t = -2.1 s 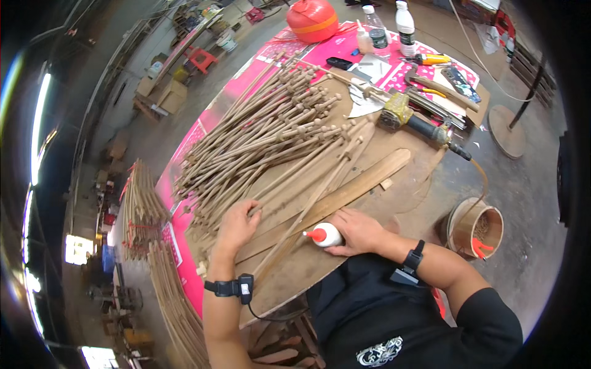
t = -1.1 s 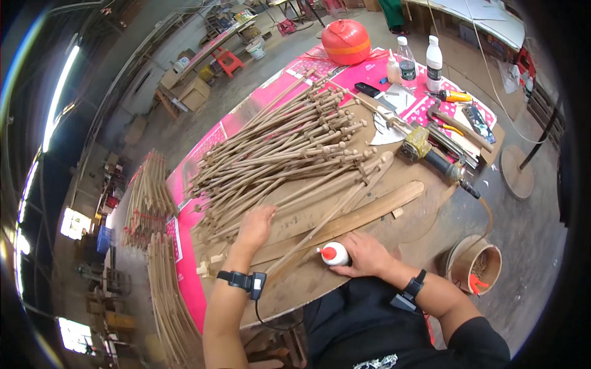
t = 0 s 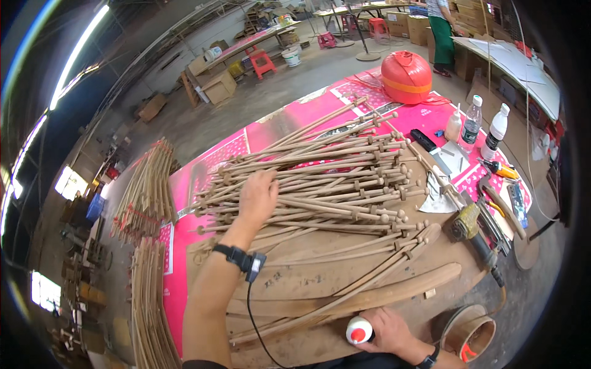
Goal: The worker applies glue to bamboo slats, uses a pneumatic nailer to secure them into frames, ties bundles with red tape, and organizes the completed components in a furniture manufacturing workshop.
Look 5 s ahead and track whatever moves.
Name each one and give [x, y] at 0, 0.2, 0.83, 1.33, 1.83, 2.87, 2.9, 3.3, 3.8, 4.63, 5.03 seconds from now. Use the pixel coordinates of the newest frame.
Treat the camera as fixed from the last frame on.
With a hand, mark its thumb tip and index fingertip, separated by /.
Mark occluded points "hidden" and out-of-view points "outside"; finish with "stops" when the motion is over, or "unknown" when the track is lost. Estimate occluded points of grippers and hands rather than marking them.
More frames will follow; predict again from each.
white glue bottle with red nozzle: [359, 331] [356, 333] [354, 330] [358, 320] [360, 317] [385, 312] [386, 312] [387, 313] [364, 318] [422, 340] [460, 321]
wooden spindle with knobbed ends: hidden [304, 153] [293, 164] [297, 267] [325, 298] [308, 301] [309, 301] [308, 302] [322, 298] stops
left hand: [276, 185]/[274, 175] [277, 167]/[276, 155] [251, 180]/[252, 170] [261, 277]/[259, 269] [299, 305]/[299, 298] [318, 305]/[320, 297] [318, 304]/[319, 296] [319, 306]/[321, 298] [303, 305]/[305, 298] [300, 305]/[302, 296] [298, 303]/[300, 296]
right hand: [355, 342]/[363, 318] [351, 344]/[361, 319] [349, 342]/[359, 316] [352, 333]/[363, 309] [353, 332]/[363, 308] [373, 325]/[382, 305] [374, 325]/[382, 305] [377, 324]/[386, 304] [357, 330]/[368, 307] [404, 359]/[424, 332] [447, 339]/[467, 317]

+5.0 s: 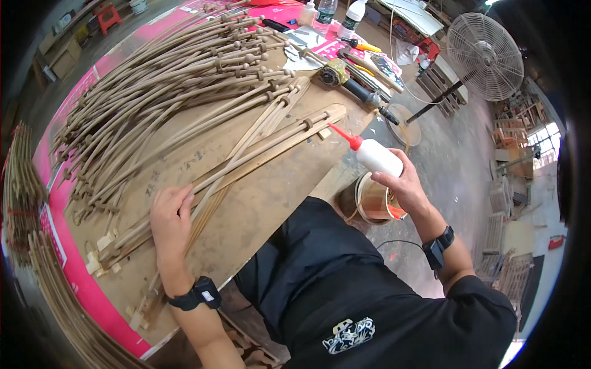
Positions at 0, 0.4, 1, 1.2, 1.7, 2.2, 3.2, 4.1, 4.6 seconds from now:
white glue bottle with red nozzle: [376, 156] [372, 147] [361, 141] [377, 142] [374, 136] [364, 144] [377, 137] [366, 142] [361, 144]
wooden spindle with knobbed ends: [212, 179] [212, 178] [209, 179] [201, 191] [195, 194] [200, 191] [194, 196] [210, 181] [215, 179]
left hand: [191, 198]/[189, 188] [188, 197]/[187, 189] [186, 200]/[186, 192] [199, 198]/[201, 190] [204, 196]/[203, 185] [192, 204]/[192, 194] [204, 196]/[204, 185] [191, 201]/[192, 192] [193, 198]/[193, 189]
right hand: [375, 175]/[380, 154] [373, 159]/[382, 137] [358, 159]/[375, 126] [374, 156]/[388, 125] [379, 147]/[389, 120] [364, 160]/[381, 126] [381, 148]/[393, 121] [362, 160]/[381, 125] [359, 161]/[376, 128]

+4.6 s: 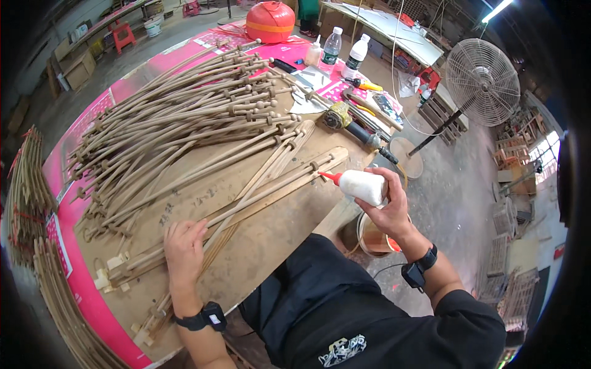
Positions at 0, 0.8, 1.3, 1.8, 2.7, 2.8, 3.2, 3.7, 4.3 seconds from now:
white glue bottle with red nozzle: [360, 185] [353, 180] [353, 179] [350, 179] [355, 175] [355, 178] [358, 176] [356, 177] [298, 210]
right hand: [357, 201]/[373, 171] [352, 195]/[365, 166] [352, 194]/[364, 165] [352, 193]/[360, 164] [354, 190]/[366, 159] [355, 193]/[368, 162] [357, 191]/[370, 161] [355, 189]/[368, 160] [300, 227]/[310, 190]

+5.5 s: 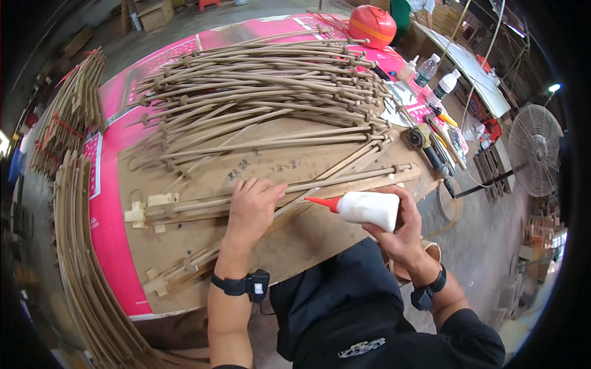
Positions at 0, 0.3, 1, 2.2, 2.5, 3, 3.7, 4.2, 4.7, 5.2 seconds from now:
white glue bottle with red nozzle: [365, 208] [322, 218] [203, 223] [254, 213] [396, 182] [432, 208] [425, 222] [347, 230] [324, 227] [324, 227]
wooden spindle with knobbed ends: [286, 190] [280, 192] [279, 185] [271, 188] [272, 192] [290, 190] [296, 191] [296, 193] [292, 194] [282, 197]
left hand: [279, 196]/[283, 188] [287, 199]/[289, 189] [294, 195]/[288, 174] [291, 203]/[291, 186] [287, 196]/[294, 188] [277, 200]/[283, 193] [273, 199]/[277, 191] [273, 201]/[277, 193] [276, 201]/[280, 193] [279, 202]/[285, 195]
right hand: [362, 227]/[382, 192] [326, 241]/[346, 194] [231, 233]/[212, 202] [276, 225]/[283, 184] [419, 184]/[396, 170] [439, 226]/[414, 206] [422, 247]/[400, 216] [326, 248]/[337, 217] [327, 250]/[332, 212] [429, 163]/[435, 144]

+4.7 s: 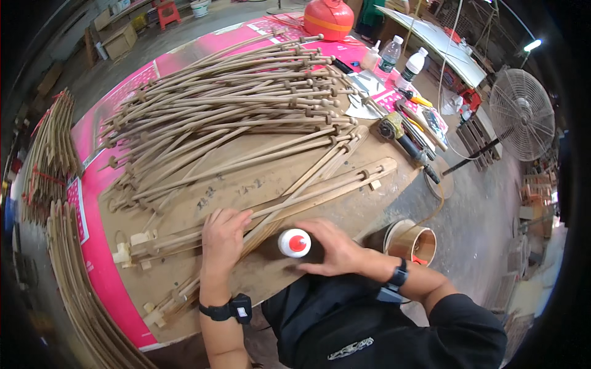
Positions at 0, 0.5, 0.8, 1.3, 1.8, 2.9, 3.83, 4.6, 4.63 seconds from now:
yellow pneumatic nail gun: [401, 136] [400, 133] [400, 129] [410, 118] [326, 179] [324, 183] [333, 181] [365, 170] [375, 164]
wooden spindle with knobbed ends: [262, 212] [253, 217] [252, 218] [260, 215] [259, 214] [256, 216] [257, 214] [262, 214] [262, 213]
right hand: [307, 262]/[304, 225] [406, 151]/[410, 130] [404, 141]/[406, 120] [403, 137]/[404, 123] [328, 206]/[317, 183] [332, 211]/[318, 190] [337, 209]/[323, 188] [362, 199]/[357, 175] [369, 193]/[364, 170]

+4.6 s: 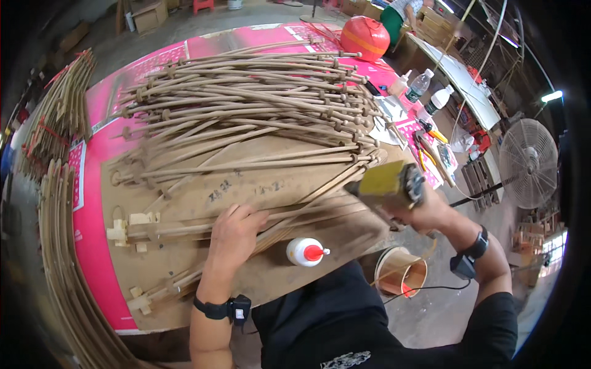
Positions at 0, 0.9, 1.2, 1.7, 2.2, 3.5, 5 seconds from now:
white glue bottle with red nozzle: [305, 252] [305, 252] [305, 252] [300, 252] [320, 217] [363, 205] [363, 205]
yellow pneumatic nail gun: [392, 187] [414, 162] [418, 166] stops
crossed wooden slat frame: [273, 226] [280, 211] [297, 187] [316, 142] [349, 139] [278, 295] [240, 273]
wooden spindle with knobbed ends: [273, 217] [287, 206] [298, 181] [301, 137] [324, 138] [283, 333] [250, 267]
left hand: [262, 223]/[266, 217] [250, 247]/[254, 204] [250, 239]/[251, 191] [227, 239]/[218, 174] [261, 264]/[245, 190] [252, 352]/[224, 329] outside
right hand: [383, 214]/[381, 191] [409, 184]/[419, 162] [406, 227]/[414, 210] [285, 272]/[291, 231] [299, 234]/[305, 210] [273, 359]/[253, 348] [294, 283]/[252, 250]

